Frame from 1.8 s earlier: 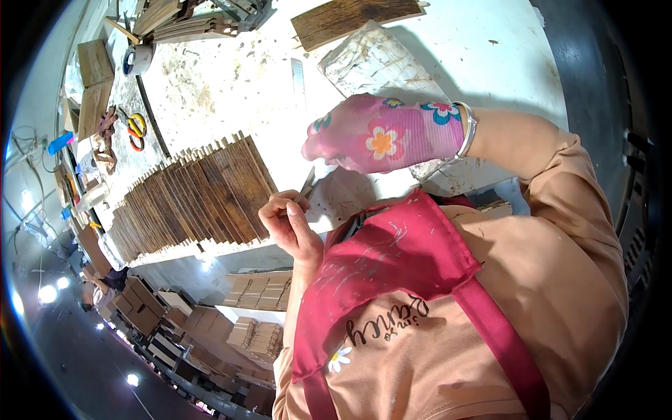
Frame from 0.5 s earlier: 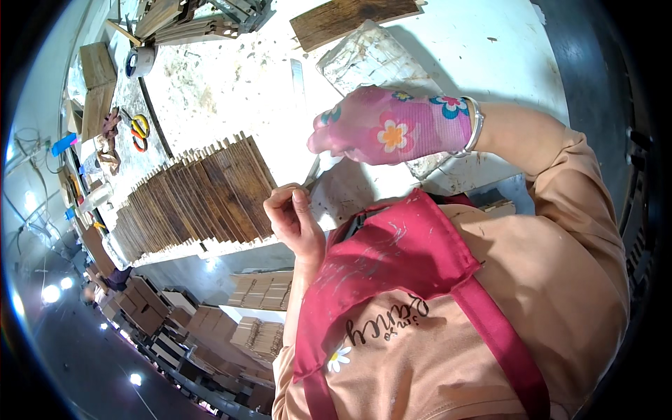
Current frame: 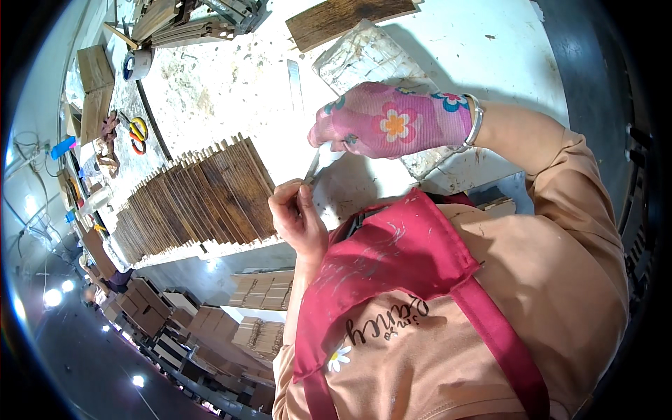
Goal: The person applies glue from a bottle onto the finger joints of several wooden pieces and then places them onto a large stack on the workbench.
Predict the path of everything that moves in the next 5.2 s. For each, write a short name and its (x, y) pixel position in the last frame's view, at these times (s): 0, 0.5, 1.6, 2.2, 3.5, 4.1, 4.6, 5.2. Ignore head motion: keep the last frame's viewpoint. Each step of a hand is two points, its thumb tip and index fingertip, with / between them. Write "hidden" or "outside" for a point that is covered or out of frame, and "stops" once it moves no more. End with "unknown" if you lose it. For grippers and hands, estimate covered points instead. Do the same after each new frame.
white plastic glue bottle: (330, 153) (330, 153) (333, 146) (339, 134) (343, 126) (345, 126) (343, 126) (347, 117)
dark finger-jointed wooden slat: (309, 180) (308, 179) (311, 172) (313, 168) stops
left hand: (303, 188)/(296, 189) (305, 185)/(299, 187) (305, 185)/(304, 181) (309, 172)/(306, 172) (315, 174)/(313, 168) (313, 171)/(313, 162) (316, 173)/(307, 161) (318, 180)/(309, 170)
right hand: (337, 151)/(325, 141) (337, 143)/(324, 137) (340, 140)/(329, 134) (346, 131)/(331, 121) (346, 122)/(334, 113) (348, 123)/(338, 115) (347, 123)/(334, 113) (351, 114)/(337, 107)

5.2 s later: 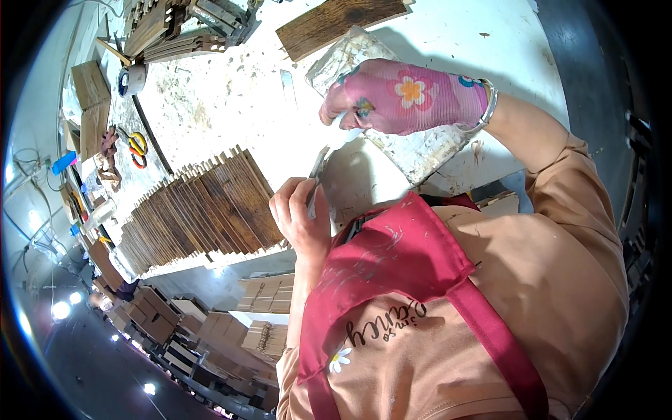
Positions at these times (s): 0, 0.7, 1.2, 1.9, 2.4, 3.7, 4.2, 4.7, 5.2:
white plastic glue bottle: (343, 127) (344, 105) (342, 104) (341, 105) (337, 98) (342, 68) (357, 48) (359, 59) (387, 39)
dark finger-jointed wooden slat: (316, 175) (317, 174) (317, 174) (316, 174) (315, 181) (255, 199) stops
dark finger-jointed wooden slat: hidden hidden hidden hidden hidden (138, 31) (138, 31) (147, 29) (50, 148)
left hand: (317, 188)/(309, 181) (330, 196)/(315, 178) (333, 194)/(318, 171) (334, 193)/(320, 169) (311, 215)/(291, 193) (267, 186)/(238, 164) (162, 33)/(150, 13) (174, 30)/(164, 4) (118, 132)/(45, 118)
right hand: (346, 124)/(332, 117) (348, 107)/(319, 95) (350, 109)/(317, 95) (349, 108)/(318, 95) (339, 95)/(315, 84) (349, 68)/(331, 49) (365, 51)/(352, 28) (372, 61)/(355, 38) (407, 44)/(378, 18)

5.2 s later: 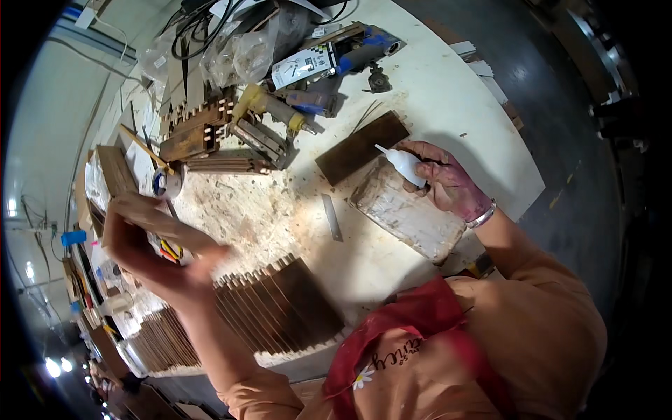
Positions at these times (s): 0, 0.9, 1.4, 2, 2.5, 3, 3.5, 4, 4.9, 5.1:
white plastic glue bottle: (405, 166) (376, 220) (366, 213) (358, 246) (354, 251) (352, 253) (352, 247) stops
dark finger-jointed wooden slat: (168, 227) (344, 275) (346, 270) (343, 279) stops
left hand: (237, 234)/(138, 192) (344, 283)/(318, 259) (342, 265)/(329, 250) (335, 291)/(332, 290) (339, 292)/(337, 293) (339, 292)/(336, 292) (336, 291)/(335, 291) (337, 285)/(335, 284) stops
right hand: (421, 169)/(396, 149) (384, 225)/(364, 207) (371, 219)/(352, 207) (364, 244)/(349, 239) (359, 247)/(344, 242) (357, 247)/(342, 246) (357, 243)/(345, 240) stops

